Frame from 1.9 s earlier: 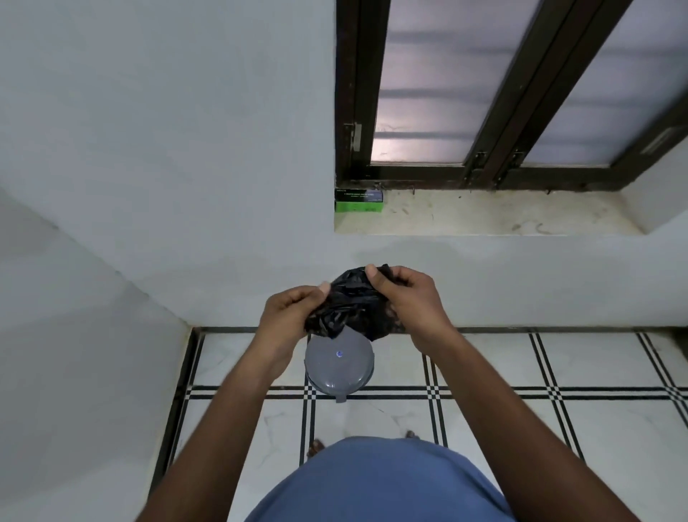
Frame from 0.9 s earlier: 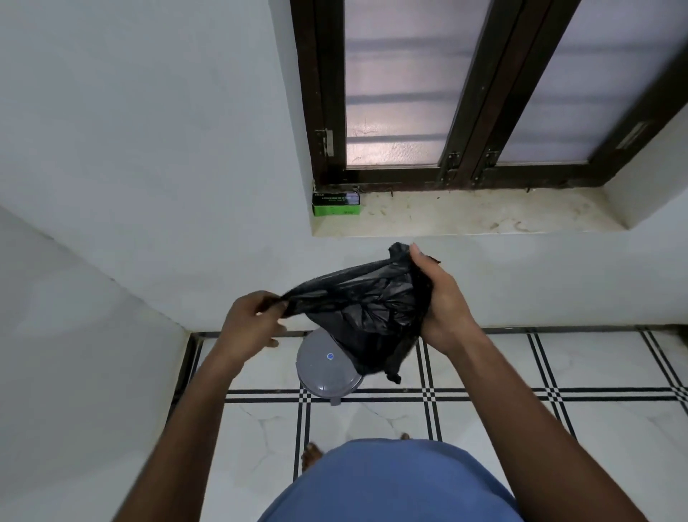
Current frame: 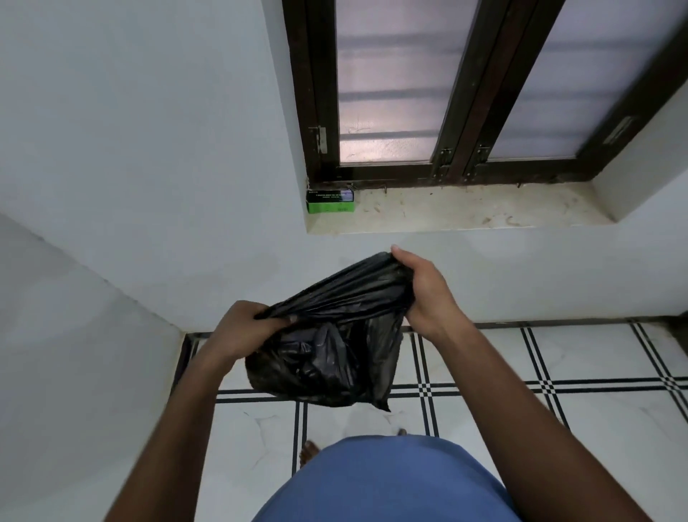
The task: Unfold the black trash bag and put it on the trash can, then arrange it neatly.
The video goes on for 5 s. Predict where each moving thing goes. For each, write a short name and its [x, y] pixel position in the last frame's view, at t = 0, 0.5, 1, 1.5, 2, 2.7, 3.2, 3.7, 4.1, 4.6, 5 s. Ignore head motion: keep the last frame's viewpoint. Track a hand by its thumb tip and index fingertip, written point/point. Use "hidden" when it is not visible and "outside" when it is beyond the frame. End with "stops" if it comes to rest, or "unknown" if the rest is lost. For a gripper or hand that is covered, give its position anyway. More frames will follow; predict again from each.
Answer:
black trash bag: [335, 336] [325, 365] [318, 317] [332, 321] [330, 349] [329, 399] [333, 290] [337, 382] [339, 356] [321, 270] [326, 409]
left hand: [299, 318]/[278, 335] [321, 317]/[331, 301] [259, 299]/[280, 292] [260, 306]/[264, 312] [281, 322]/[287, 334] [257, 372]/[251, 381] [261, 343]/[263, 346] [315, 319]/[319, 325] [253, 361]/[255, 365] [255, 293]/[257, 248] [246, 394]/[248, 402]
right hand: [388, 249]/[375, 264] [305, 329]/[311, 270] [377, 290]/[384, 283] [389, 284]/[392, 302] [375, 332]/[377, 334] [404, 364]/[407, 373] [383, 325]/[388, 326] [318, 341]/[340, 294] [418, 328]/[409, 324] [402, 270]/[389, 234] [402, 387]/[402, 395]

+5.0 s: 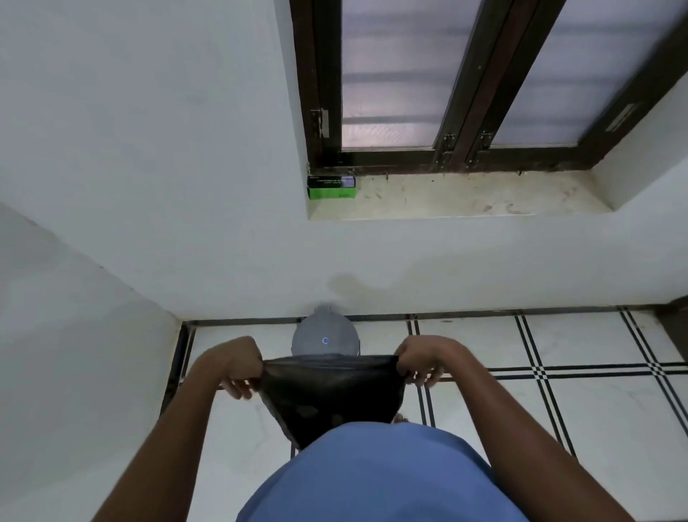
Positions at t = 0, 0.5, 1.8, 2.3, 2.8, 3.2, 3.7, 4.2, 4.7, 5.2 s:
black trash bag: [331, 393] [337, 329] [365, 361] [345, 390] [320, 363] [317, 338] [311, 342] [312, 341] [315, 331] [317, 340]
left hand: [252, 378]/[253, 386] [267, 292]/[273, 289] [322, 324]/[321, 344] [306, 384]/[316, 389] [288, 346]/[296, 347] [290, 325]/[302, 322] [279, 341]/[289, 333] [284, 342]/[289, 343] [297, 328]/[300, 328] [305, 342]/[299, 345]
right hand: [406, 371]/[405, 379] [386, 308]/[402, 315] [416, 334]/[417, 348] [373, 356]/[367, 359] [352, 340]/[346, 351] [342, 329]/[337, 334] [326, 330]/[329, 339] [333, 334]/[330, 337] [332, 323]/[332, 322] [324, 325]/[326, 327]

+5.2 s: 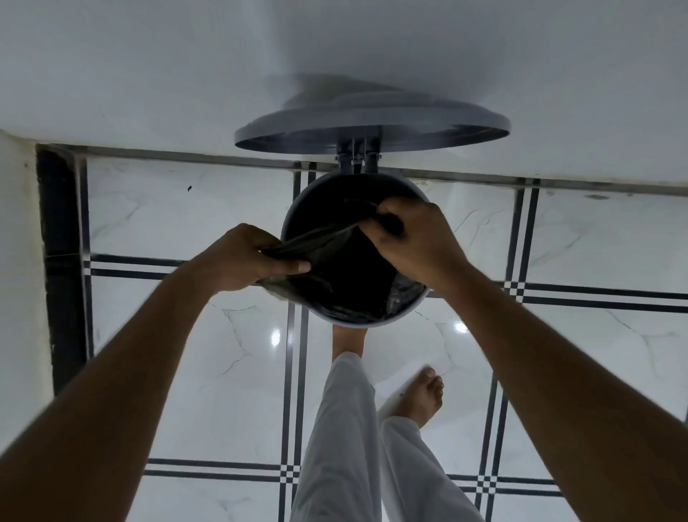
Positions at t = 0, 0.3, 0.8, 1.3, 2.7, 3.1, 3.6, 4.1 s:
black trash bag: [344, 267] [350, 269] [350, 218] [357, 219] [360, 248] stops
left hand: [311, 269]/[293, 273] [261, 236]/[277, 238] [295, 169]/[299, 181] [319, 189]/[303, 217] [326, 329]/[324, 332] [318, 326]/[323, 326] [319, 318]/[318, 313] [317, 256]/[284, 251]
right hand: [368, 221]/[374, 229] [419, 210]/[417, 223] [429, 151]/[427, 165] [421, 182]/[431, 205] [429, 296]/[429, 304] [435, 302]/[426, 302] [422, 295]/[419, 292] [440, 243]/[441, 249]

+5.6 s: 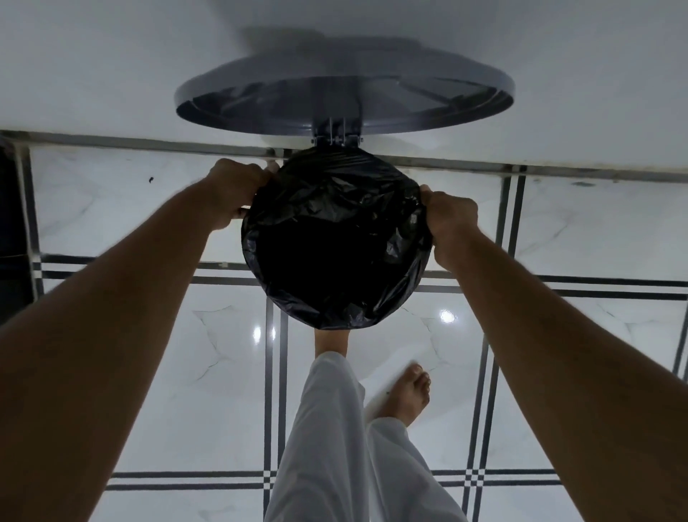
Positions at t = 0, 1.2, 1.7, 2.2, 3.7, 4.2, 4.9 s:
black trash bag: [337, 237] [334, 238] [337, 239] [337, 238] [329, 224] [332, 228] [339, 239]
left hand: [282, 166]/[277, 185] [297, 156]/[289, 168] [238, 199]/[248, 205] [299, 322]/[306, 317] [354, 257]/[323, 238] [351, 262]/[338, 252] [260, 166]/[273, 188]
right hand: [421, 193]/[418, 208] [401, 176]/[409, 192] [446, 218]/[427, 241] [409, 281]/[395, 287] [426, 253]/[418, 274] [425, 252]/[419, 275] [415, 181]/[397, 183]

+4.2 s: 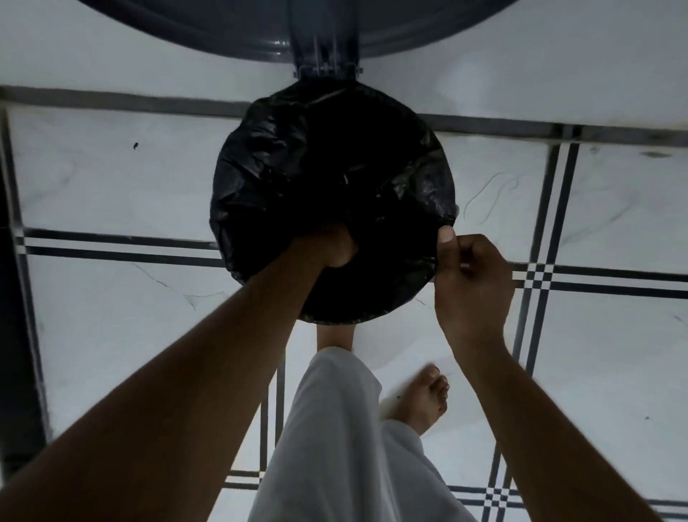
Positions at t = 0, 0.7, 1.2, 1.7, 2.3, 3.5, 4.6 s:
left hand: [356, 242]/[343, 231] [224, 98]/[254, 141] [254, 86]/[271, 124] [209, 129]/[228, 148] [225, 251]/[234, 240] [266, 95]/[285, 124] [277, 317]/[281, 304]
right hand: [449, 226]/[441, 257] [439, 121]/[415, 131] [434, 113]/[415, 131] [483, 117]/[464, 149] [436, 239]/[428, 242] [441, 84]/[420, 115] [447, 270]/[427, 273]

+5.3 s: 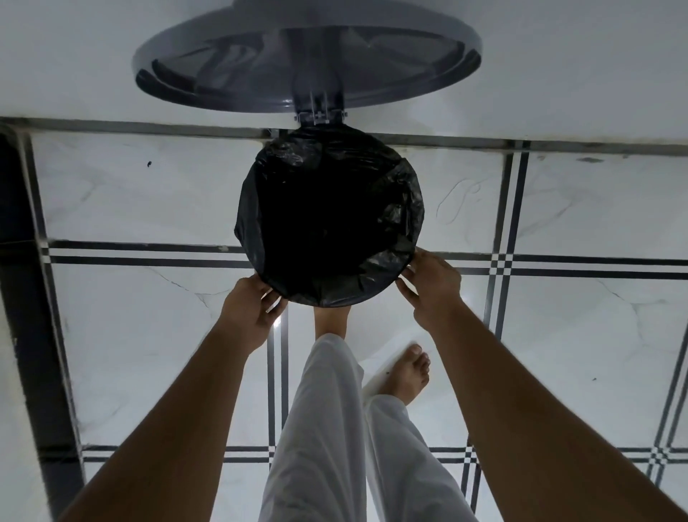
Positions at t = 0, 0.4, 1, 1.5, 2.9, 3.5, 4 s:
gray trash can lid: [307, 57] [307, 57] [307, 57] [307, 57] [307, 57] [318, 56] [321, 218]
left hand: [270, 284]/[280, 273] [267, 281]/[271, 273] [247, 268]/[265, 259] [244, 220]/[246, 226] [271, 120]/[285, 154] [231, 101]/[153, 61] [284, 258]/[281, 260]
right hand: [410, 255]/[405, 249] [410, 260]/[404, 252] [413, 256]/[403, 249] [426, 217]/[406, 215] [400, 138]/[396, 152] [492, 87]/[556, 45] [372, 263]/[383, 244]

